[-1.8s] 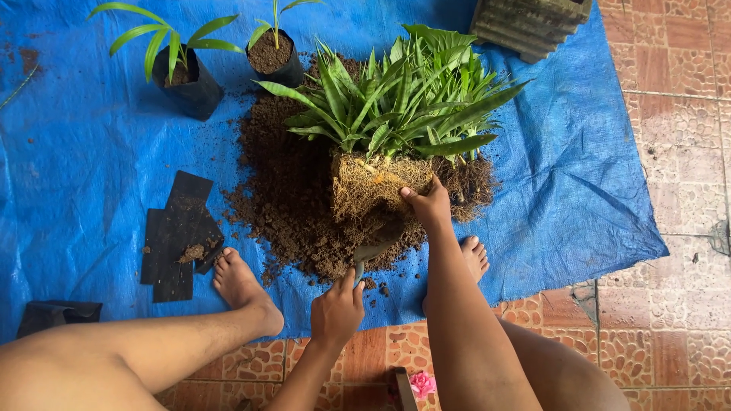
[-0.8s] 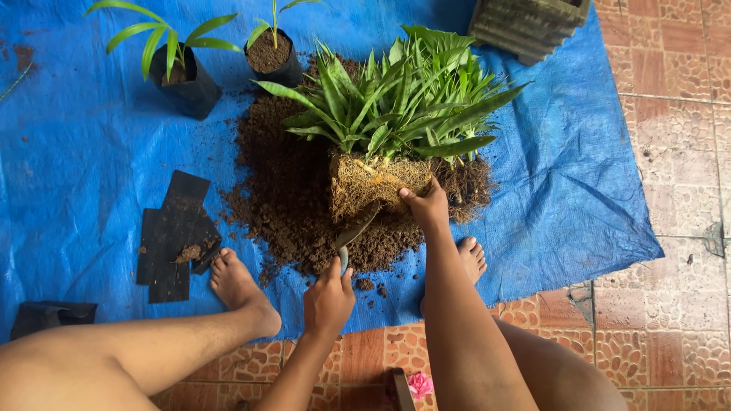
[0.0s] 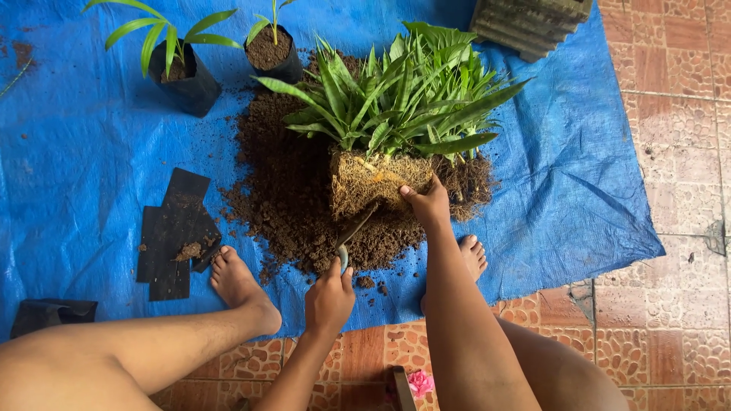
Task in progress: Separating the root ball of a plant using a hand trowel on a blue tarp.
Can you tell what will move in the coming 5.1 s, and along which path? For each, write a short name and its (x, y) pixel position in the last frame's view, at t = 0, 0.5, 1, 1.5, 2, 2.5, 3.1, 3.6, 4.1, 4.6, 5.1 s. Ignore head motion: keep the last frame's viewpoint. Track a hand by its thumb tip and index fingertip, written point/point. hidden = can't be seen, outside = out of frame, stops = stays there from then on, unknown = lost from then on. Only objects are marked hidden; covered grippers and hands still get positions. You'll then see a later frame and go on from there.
hand trowel with light blue handle: (349, 234) (350, 233) (352, 232) (349, 224) (350, 223) (356, 224) (341, 218) (322, 201) (306, 198) (296, 194) (344, 205)
leafy green plant with root ball: (383, 137) (383, 136) (383, 136) (384, 137) (385, 134) (384, 135) (386, 135) (385, 131) (375, 132) (360, 128) (370, 134)
left hand: (348, 271)/(339, 262) (349, 271)/(339, 262) (354, 268)/(344, 262) (347, 259)/(339, 251) (345, 261)/(336, 252) (346, 262)/(340, 251) (315, 253)/(312, 233) (302, 237)/(299, 219) (286, 232)/(285, 215) (277, 229)/(274, 214) (315, 236)/(321, 217)
right hand: (398, 188)/(430, 176) (399, 188)/(430, 176) (399, 187)/(430, 175) (401, 188)/(429, 174) (400, 187)/(429, 173) (400, 185)/(431, 174) (402, 187)/(429, 174) (399, 185)/(426, 176) (393, 186)/(414, 208) (394, 170)/(407, 195) (406, 174)/(414, 193)

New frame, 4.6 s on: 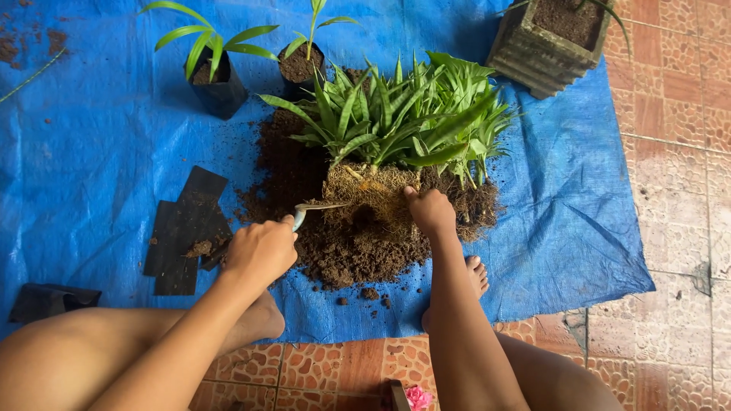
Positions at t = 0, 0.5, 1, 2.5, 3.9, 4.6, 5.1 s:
hand trowel with light blue handle: (311, 207) (357, 221) (367, 226) (377, 237) (377, 243) (406, 260) (402, 255)
left hand: (290, 240)/(287, 224) (327, 249)/(333, 232) (339, 256)/(344, 237) (338, 259)/(352, 239) (342, 255)/(359, 241) (374, 270)/(384, 258) (373, 268)/(384, 253)

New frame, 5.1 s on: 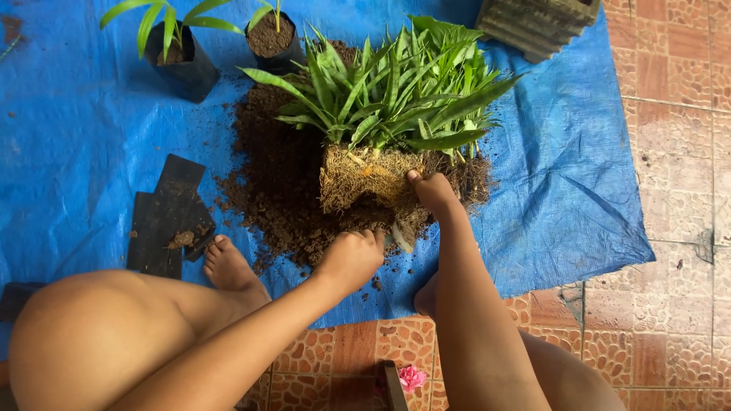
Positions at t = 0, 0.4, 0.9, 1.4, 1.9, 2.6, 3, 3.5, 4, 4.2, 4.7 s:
hand trowel with light blue handle: (397, 234) (372, 239) (371, 234) (380, 248) (364, 217) (362, 212) (366, 215) (353, 217) (356, 216) (353, 215) (347, 214)
left hand: (369, 248)/(379, 233) (340, 243)/(349, 230) (344, 247)/(351, 238) (345, 254)/(352, 244) (332, 242)/(340, 225) (338, 236)/(339, 221) (346, 236)/(343, 223) (340, 250)/(332, 242) (341, 253)/(337, 239) (340, 253)/(334, 241) (334, 255)/(331, 244)

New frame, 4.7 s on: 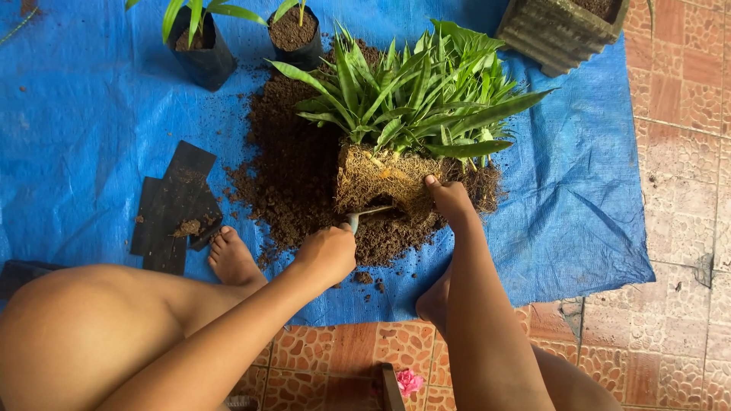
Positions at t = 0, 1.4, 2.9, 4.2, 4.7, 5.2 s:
hand trowel with light blue handle: (361, 212) (394, 247) (380, 234) (358, 190) (358, 196) (349, 203)
left hand: (346, 252)/(343, 241) (361, 272)/(366, 255) (346, 246)/(358, 231) (363, 230)/(353, 220) (358, 236)/(347, 227) (348, 245)/(337, 235)
right hand: (429, 177)/(434, 192) (429, 175)/(436, 192) (430, 180)/(435, 196) (413, 181)/(443, 185) stops

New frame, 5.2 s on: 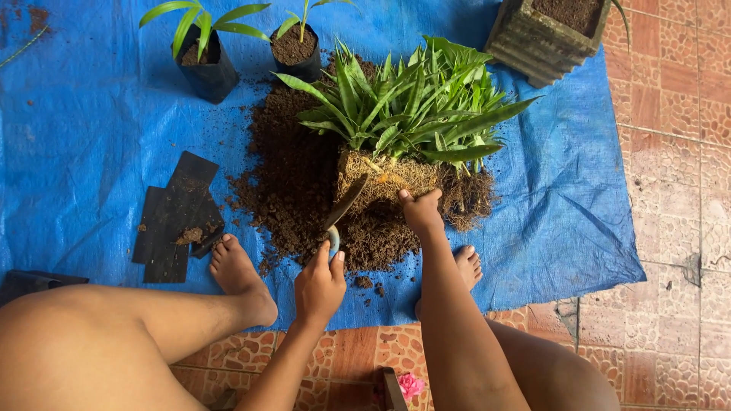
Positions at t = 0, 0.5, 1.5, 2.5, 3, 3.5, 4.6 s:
hand trowel with light blue handle: (339, 211) (338, 213) (340, 218) (348, 227) (346, 233) (353, 232) (354, 228)
left hand: (338, 253)/(328, 244) (337, 254)/(326, 245) (338, 258)/(327, 250) (341, 265)/(331, 253) (336, 271)/(330, 260) (342, 269)/(334, 259) (353, 264)/(344, 256)

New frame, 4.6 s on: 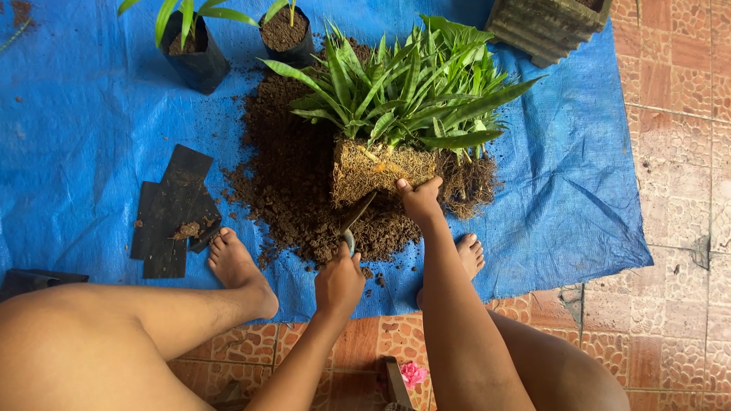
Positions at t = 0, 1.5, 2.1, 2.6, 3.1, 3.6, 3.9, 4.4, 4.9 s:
hand trowel with light blue handle: (353, 219) (346, 212) (342, 211) (356, 207) (363, 210) (344, 204) (342, 207) (343, 189) (348, 203)
left hand: (352, 254)/(344, 247) (342, 248)/(334, 238) (345, 250)/(334, 242) (357, 248)/(347, 240) (359, 248)/(349, 240) (345, 247)/(333, 239) (341, 248)/(330, 240) (346, 231)/(333, 223) (347, 244)/(335, 237)

